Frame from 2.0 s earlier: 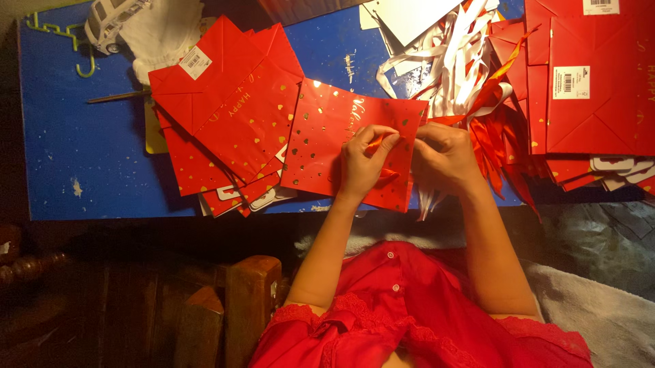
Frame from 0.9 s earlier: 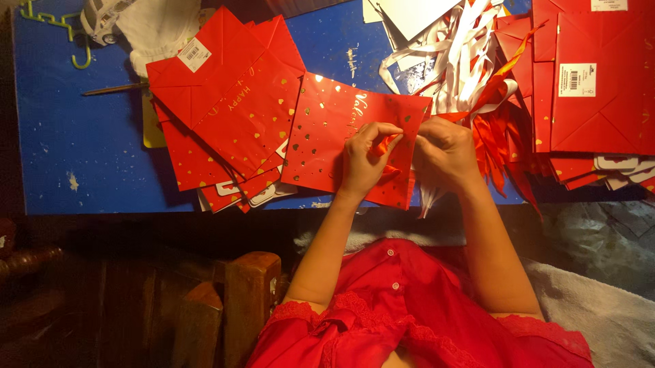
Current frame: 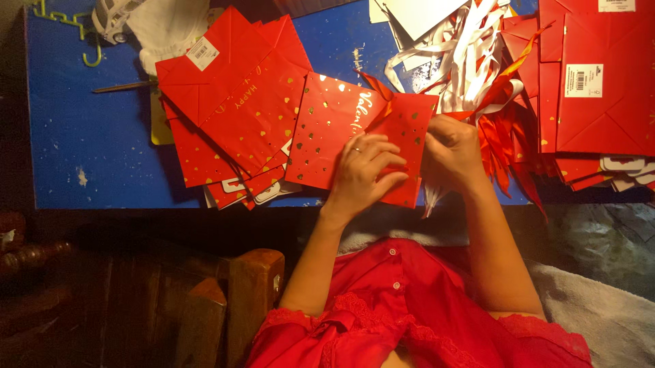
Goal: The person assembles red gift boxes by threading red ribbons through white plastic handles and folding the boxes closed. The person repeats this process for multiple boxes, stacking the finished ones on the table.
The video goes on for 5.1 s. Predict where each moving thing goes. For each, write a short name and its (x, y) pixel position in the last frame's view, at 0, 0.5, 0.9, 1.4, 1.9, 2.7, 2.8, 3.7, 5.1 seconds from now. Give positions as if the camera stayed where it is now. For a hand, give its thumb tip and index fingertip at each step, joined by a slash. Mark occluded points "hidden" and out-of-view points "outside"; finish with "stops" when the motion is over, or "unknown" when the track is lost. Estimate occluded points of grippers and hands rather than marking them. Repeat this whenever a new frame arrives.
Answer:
red Valentine gift bag: (360, 140) (334, 168) (352, 132) (357, 129) (358, 132) (357, 134) (356, 134) (359, 137) (358, 141)
red satin ribbon: (382, 107) (341, 141) (367, 94) (374, 95) (373, 98) (370, 104) (370, 105) (374, 137) (403, 162)
left hand: (401, 174)/(396, 162) (370, 180)/(365, 178) (401, 154)/(395, 150) (407, 151)/(401, 148) (400, 147)/(394, 145) (418, 163)/(395, 146) (414, 161)/(395, 145) (405, 159)/(397, 155) (408, 164)/(394, 155)
right hand: (424, 134)/(419, 126) (388, 185)/(381, 169) (417, 154)/(409, 141) (442, 132)/(439, 119) (436, 145)/(432, 136) (416, 163)/(419, 153) (414, 163)/(418, 154) (424, 149)/(423, 140) (417, 159)/(420, 146)

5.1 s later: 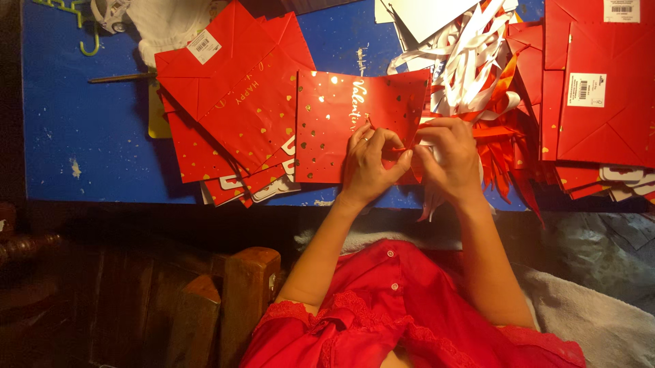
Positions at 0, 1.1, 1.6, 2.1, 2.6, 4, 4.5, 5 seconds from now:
red Valentine gift bag: (361, 128) (361, 131) (361, 131) (359, 130) (359, 130) (355, 131) (354, 136) (346, 136)
red satin ribbon: (404, 149) (466, 138) (476, 137) (479, 134) (480, 132) (479, 135) (467, 146) (442, 150)
left hand: (410, 152)/(396, 143) (412, 159)/(406, 148) (406, 153)/(404, 145) (403, 151)/(399, 147) (402, 148)/(398, 144) (402, 154)/(402, 149) (416, 175)/(397, 130) (392, 166)/(393, 135)
right hand: (419, 147)/(422, 134) (422, 147)/(427, 139) (433, 136)/(439, 134) (430, 140)/(429, 128) (421, 151)/(422, 142) (420, 155)/(416, 147) (410, 166)/(409, 160) (481, 110)/(476, 97)

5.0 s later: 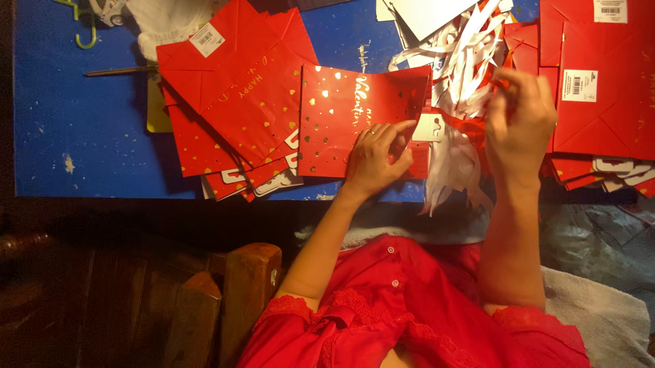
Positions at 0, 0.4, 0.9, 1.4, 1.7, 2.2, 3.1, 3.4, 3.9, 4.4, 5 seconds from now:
red Valentine gift bag: (364, 123) (364, 113) (290, 72) (238, 93) (236, 100) stops
red Valentine gift bag: (618, 90) (618, 90) (618, 90) (618, 90) (618, 90) (618, 90) (590, 106) (589, 104) (593, 111) (591, 104) (341, 134)
red satin ribbon: (475, 128) (423, 120) (423, 120) (423, 120) (423, 120) hidden hidden hidden hidden hidden hidden
red satin ribbon: hidden hidden hidden hidden hidden hidden outside outside outside outside (404, 121)
left hand: (408, 153)/(411, 123) (391, 156)/(395, 129) (359, 194)/(340, 163) (295, 180)/(267, 179) (327, 171)/(308, 158) (504, 167)/(520, 150) (531, 152)/(542, 146) (530, 156)/(534, 149) (511, 163)/(522, 149) (500, 139)/(505, 103) (389, 118)/(389, 113)
right hand: (502, 99)/(498, 85) (415, 149)/(411, 133) (350, 150)/(358, 148) (292, 162)/(272, 146) (349, 150)/(321, 139) (543, 166)/(548, 141) (653, 188)/outside outside outside outside (410, 181)/(401, 162)

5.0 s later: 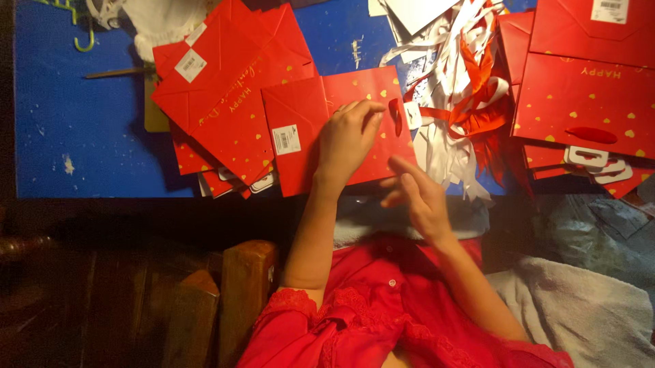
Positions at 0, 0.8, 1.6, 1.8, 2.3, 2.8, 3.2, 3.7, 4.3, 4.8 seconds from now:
red Valentine gift bag: (338, 131) (334, 140) (345, 141) stops
red satin ribbon: (396, 117) (389, 122) (388, 113) (389, 113) (388, 114) (393, 116) (394, 121) (389, 115) (383, 120) (388, 130)
left hand: (381, 114)/(380, 109) (394, 139)/(383, 135) (394, 114)/(384, 113) (393, 112)/(384, 111) (397, 115)/(391, 116) (402, 113)/(388, 110) (392, 116)/(398, 99) (391, 107)/(390, 101) (387, 107)/(385, 104) (395, 117)/(393, 114)
right hand: (404, 175)/(394, 157) (404, 116)/(403, 102) (409, 117)/(402, 103) (406, 117)/(402, 103) (401, 118)/(398, 99) (408, 116)/(409, 89) (412, 109)/(408, 99) (424, 105)/(420, 94) (398, 128)/(398, 102) (398, 123)/(400, 113)

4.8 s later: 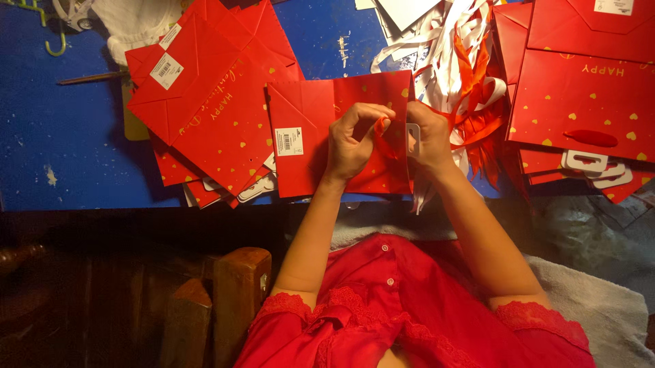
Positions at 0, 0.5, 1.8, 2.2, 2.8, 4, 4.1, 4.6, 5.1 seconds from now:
red satin ribbon: (380, 133) (375, 138) (376, 140) (376, 140) (378, 146) stops
left hand: (387, 120)/(385, 117) (388, 120)/(381, 115) (391, 122)/(382, 110) (377, 111)/(372, 111) (383, 115)/(377, 114) (387, 120)/(382, 113) (385, 119)/(381, 115) (382, 117)/(376, 107) (382, 116)/(375, 108)
right hand: (391, 125)/(393, 113) (411, 113)/(416, 112) (396, 119)/(395, 115) stops

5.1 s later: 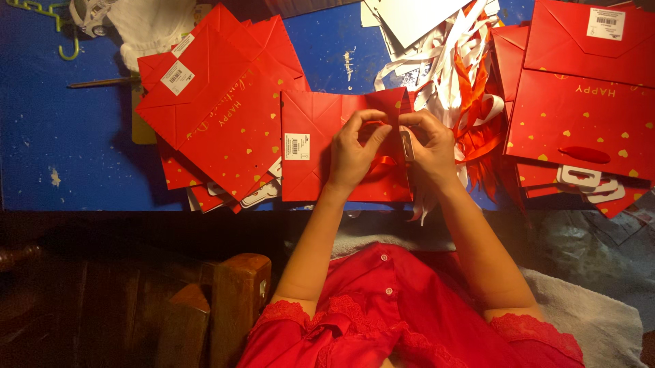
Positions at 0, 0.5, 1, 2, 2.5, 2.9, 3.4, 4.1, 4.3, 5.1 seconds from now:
red Valentine gift bag: (348, 146) (347, 147) (346, 147) (346, 147) (347, 147) (348, 147) (348, 149) (347, 149) (345, 152) (335, 127)
red satin ribbon: (380, 157) (378, 157) (375, 156) (371, 144) (372, 139) (371, 137) (369, 141) (345, 120) (346, 111) (336, 88)
left hand: (385, 127)/(378, 118) (382, 125)/(376, 118) (379, 123)/(375, 120) (383, 125)/(376, 122) (385, 130)/(380, 126) (384, 130)/(379, 125) (385, 131)/(380, 129) (378, 142)/(368, 127) (398, 175)/(393, 163) (386, 137)/(380, 135)
right hand: (398, 130)/(397, 123) (398, 128)/(396, 122) (397, 127)/(395, 123) (396, 132)/(398, 127) (399, 130)/(399, 126) (398, 131)/(399, 125) (400, 131)/(403, 129) (420, 124)/(404, 124) (407, 130)/(400, 118) (401, 140)/(394, 133)

